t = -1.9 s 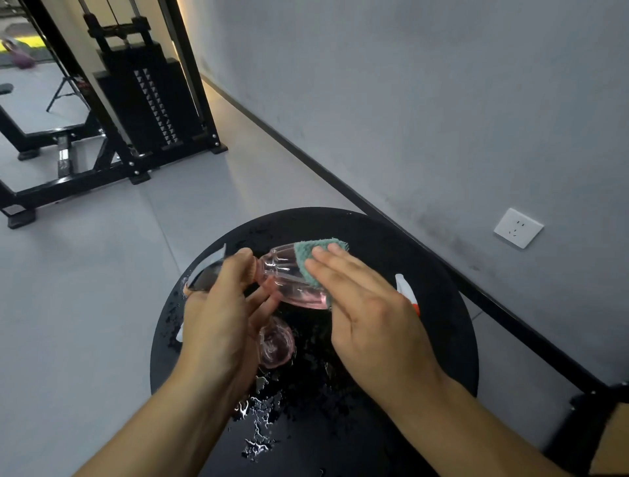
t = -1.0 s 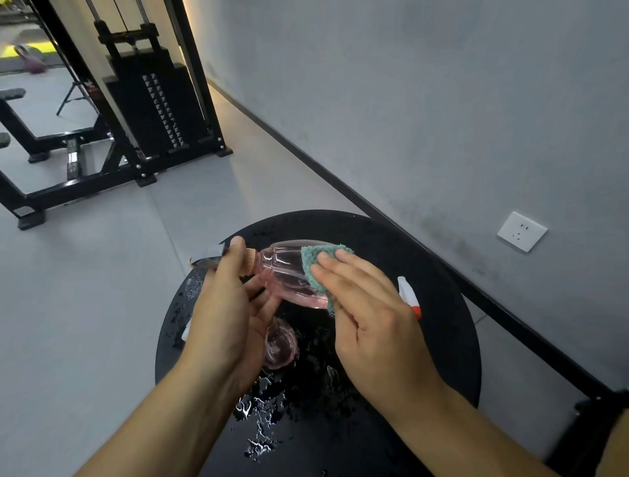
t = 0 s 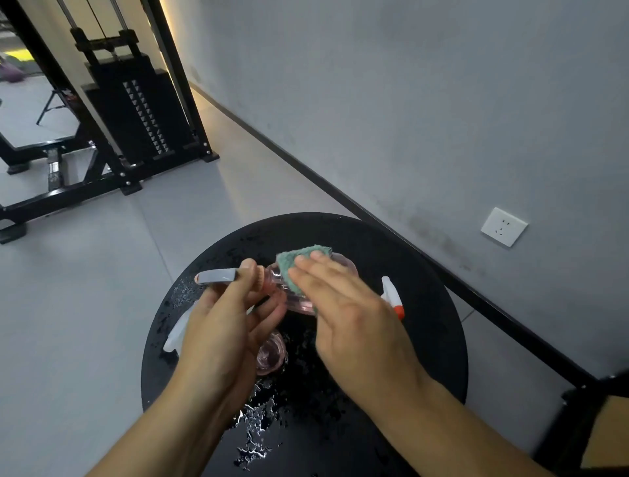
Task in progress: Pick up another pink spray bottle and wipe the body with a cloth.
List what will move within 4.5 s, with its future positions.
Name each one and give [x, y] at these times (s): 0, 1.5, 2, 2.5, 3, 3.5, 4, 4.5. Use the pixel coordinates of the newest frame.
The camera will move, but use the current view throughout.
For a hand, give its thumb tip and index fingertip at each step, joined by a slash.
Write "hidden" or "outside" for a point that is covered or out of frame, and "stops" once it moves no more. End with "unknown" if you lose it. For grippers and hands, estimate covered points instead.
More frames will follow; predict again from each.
pink spray bottle with grey and peach trigger: [292, 287] [265, 271] [268, 268] [263, 269] [273, 278] [278, 275] [278, 290] [275, 279]
green cloth: [298, 264] [293, 250] [301, 247] [299, 250] [292, 256] [307, 254] [283, 265] [303, 257]
left hand: [250, 260]/[261, 271] [212, 253]/[233, 262] [213, 252]/[240, 260] [210, 252]/[232, 255] [224, 264]/[239, 260] [228, 259]/[242, 258] [233, 264]/[250, 262] [224, 260]/[241, 258]
right hand: [323, 303]/[297, 265] [312, 282]/[293, 245] [319, 280]/[304, 243] [317, 279]/[302, 247] [309, 295]/[288, 254] [320, 289]/[303, 251] [305, 300]/[280, 264] [321, 289]/[301, 253]

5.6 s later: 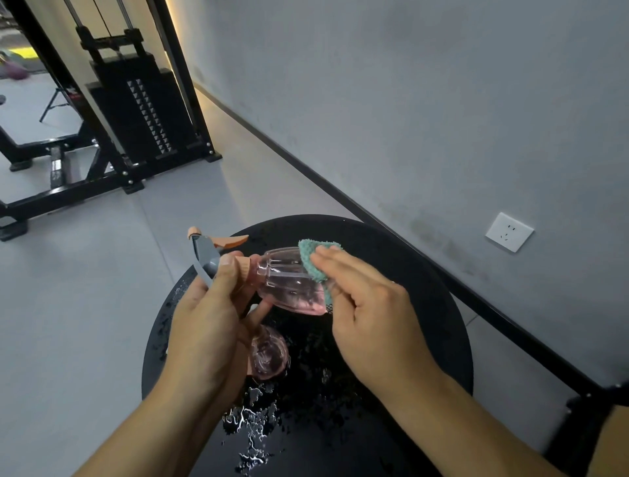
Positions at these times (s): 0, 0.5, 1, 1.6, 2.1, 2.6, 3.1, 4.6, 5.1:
pink spray bottle with grey and peach trigger: [283, 277] [286, 278] [284, 280] [294, 284] [291, 281] [293, 286] [282, 273] [266, 281] [281, 294]
green cloth: [316, 257] [317, 256] [314, 260] [311, 262] [316, 258] [307, 262] [321, 256] [348, 261] [355, 257]
left hand: [232, 258]/[249, 256] [237, 255]/[249, 256] [242, 257]/[241, 265] [261, 261]/[264, 253] [256, 258]/[260, 260] [260, 260]/[266, 259] [233, 250]/[240, 250] [248, 242]/[273, 261] [280, 268]/[288, 272]
right hand: [336, 287]/[316, 250] [338, 283]/[320, 249] [331, 287]/[313, 253] [332, 291]/[309, 258] [335, 286]/[314, 252] [330, 289]/[307, 257] [342, 276]/[324, 244] [363, 265]/[348, 240] [370, 260]/[356, 235]

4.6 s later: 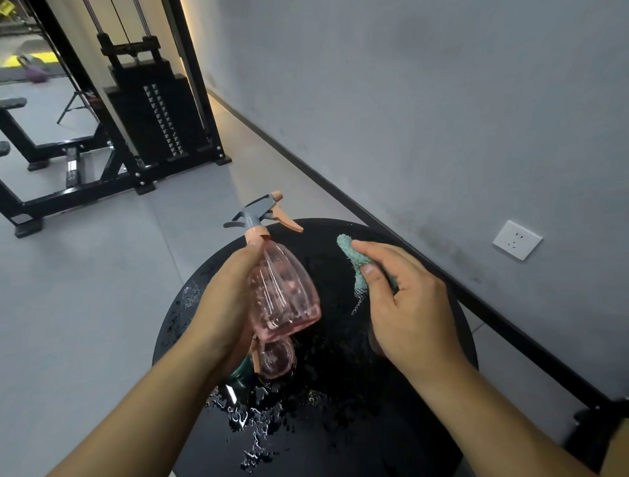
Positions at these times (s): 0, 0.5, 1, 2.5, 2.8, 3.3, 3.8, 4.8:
pink spray bottle with grey and peach trigger: [277, 280] [292, 293] [319, 332] [306, 325] [305, 327] [307, 317] [293, 293] [287, 301]
green cloth: [358, 263] [365, 259] [360, 234] [337, 250] [332, 253] [353, 247] [354, 246] [340, 242]
left hand: [261, 242]/[285, 261] [292, 267]/[299, 272] [329, 332]/[339, 298] [319, 323]/[329, 290] [317, 324]/[328, 291] [316, 315]/[327, 283] [307, 284]/[298, 258] [307, 323]/[303, 269]
right hand: [372, 267]/[359, 242] [380, 262]/[366, 237] [376, 250]/[373, 226] [351, 293]/[332, 251] [346, 292]/[327, 252] [367, 278]/[352, 236] [373, 264]/[362, 227] [363, 265]/[346, 228]

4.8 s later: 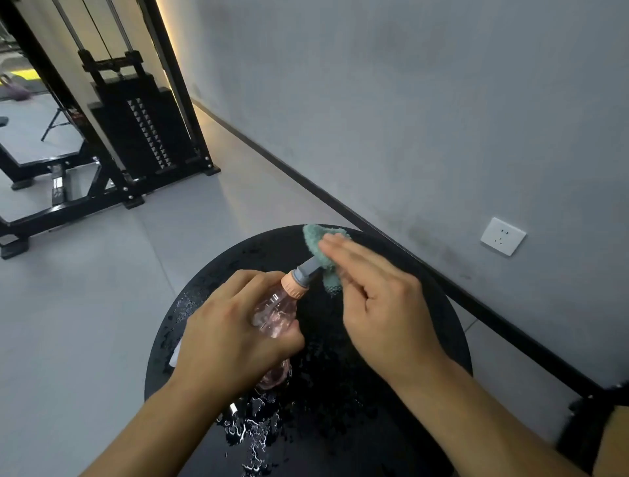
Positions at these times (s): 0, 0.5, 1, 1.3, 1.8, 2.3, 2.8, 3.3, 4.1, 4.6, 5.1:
pink spray bottle with grey and peach trigger: [275, 312] [276, 313] [267, 301] [260, 299] [267, 308] [276, 316] [283, 327] [286, 338] [285, 344] [285, 342] [287, 339]
green cloth: [324, 250] [316, 252] [355, 238] [350, 243] [346, 249] [345, 249] [338, 252] [310, 271] [304, 280] [304, 280] [312, 271]
left hand: [296, 332]/[289, 278] [296, 333]/[289, 280] [313, 313]/[278, 277] [290, 290]/[266, 265] [265, 268]/[271, 284] [280, 291]/[285, 290] [301, 311]/[293, 300] [317, 337]/[302, 306] [311, 345]/[302, 317] [314, 343]/[302, 316] [331, 347]/[294, 304]
right hand: [348, 271]/[328, 236] [344, 273]/[324, 239] [375, 251]/[365, 220] [371, 253]/[360, 223] [367, 258]/[354, 229] [365, 259]/[353, 228] [361, 260]/[347, 231] [334, 293]/[308, 261] [331, 297]/[304, 267] [331, 296]/[303, 267] [338, 281]/[313, 254]

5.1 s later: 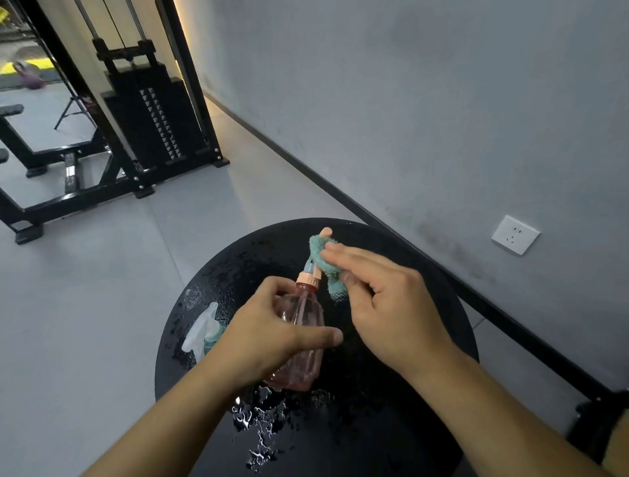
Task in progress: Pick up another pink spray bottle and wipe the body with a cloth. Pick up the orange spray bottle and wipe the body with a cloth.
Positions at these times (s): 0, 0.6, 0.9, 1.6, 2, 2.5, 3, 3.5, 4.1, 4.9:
pink spray bottle with grey and peach trigger: [300, 328] [285, 296] [288, 291] [313, 318] [310, 325] [313, 334] [306, 325] [321, 324] [339, 347] [323, 345]
green cloth: [326, 261] [353, 247] [352, 249] [344, 245] [338, 255] [345, 253] [331, 264] [362, 247] [395, 274] [384, 291]
left hand: [344, 337]/[306, 294] [290, 273]/[291, 275] [299, 295]/[294, 274] [322, 313]/[328, 282] [315, 323]/[329, 294] [319, 336]/[332, 303] [313, 322]/[325, 290] [349, 344]/[330, 293] [368, 352]/[333, 316] [342, 350]/[314, 333]
right hand: [351, 272]/[328, 244] [373, 257]/[359, 225] [371, 257]/[358, 227] [363, 272]/[344, 238] [355, 284]/[331, 252] [366, 274]/[344, 241] [355, 290]/[328, 258] [381, 262]/[365, 231] [416, 285]/[399, 257] [404, 304]/[387, 277]

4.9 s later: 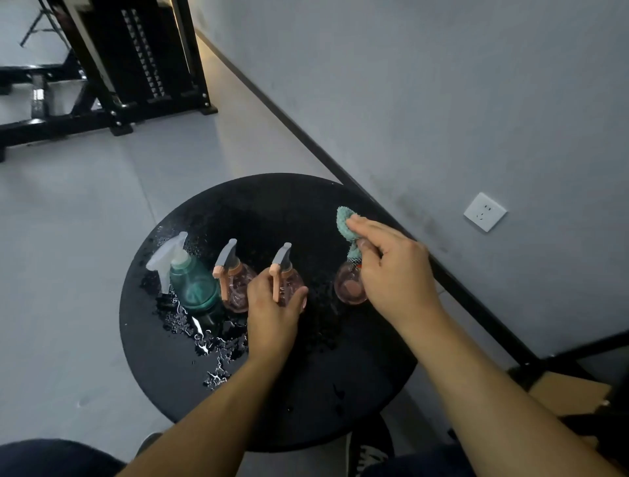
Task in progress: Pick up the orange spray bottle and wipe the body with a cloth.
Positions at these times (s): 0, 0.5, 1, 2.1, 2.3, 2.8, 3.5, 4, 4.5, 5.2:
green cloth: [348, 230] [360, 230] [397, 233] [431, 234] [433, 234] [433, 234] [356, 206] [281, 188] [252, 177] [283, 177]
spray bottle with white and orange trigger: [353, 280] [353, 280] [353, 280] [364, 284] [363, 286] [363, 285] [339, 223] [255, 198] [230, 191] [242, 180]
left hand: [305, 289]/[280, 272] [305, 295]/[268, 261] [343, 261]/[335, 228] [375, 268]/[362, 260] [374, 272]/[366, 258] [376, 264]/[371, 260] [323, 172]/[328, 173] [220, 144]/[234, 152] [198, 140]/[212, 148] [192, 137]/[209, 146]
right hand: [365, 244]/[353, 218] [377, 242]/[363, 216] [412, 248]/[401, 219] [449, 245]/[436, 223] [450, 246]/[437, 222] [451, 244]/[438, 221] [374, 220]/[361, 187] [303, 211]/[282, 162] [266, 211]/[242, 162] [296, 197]/[283, 154]

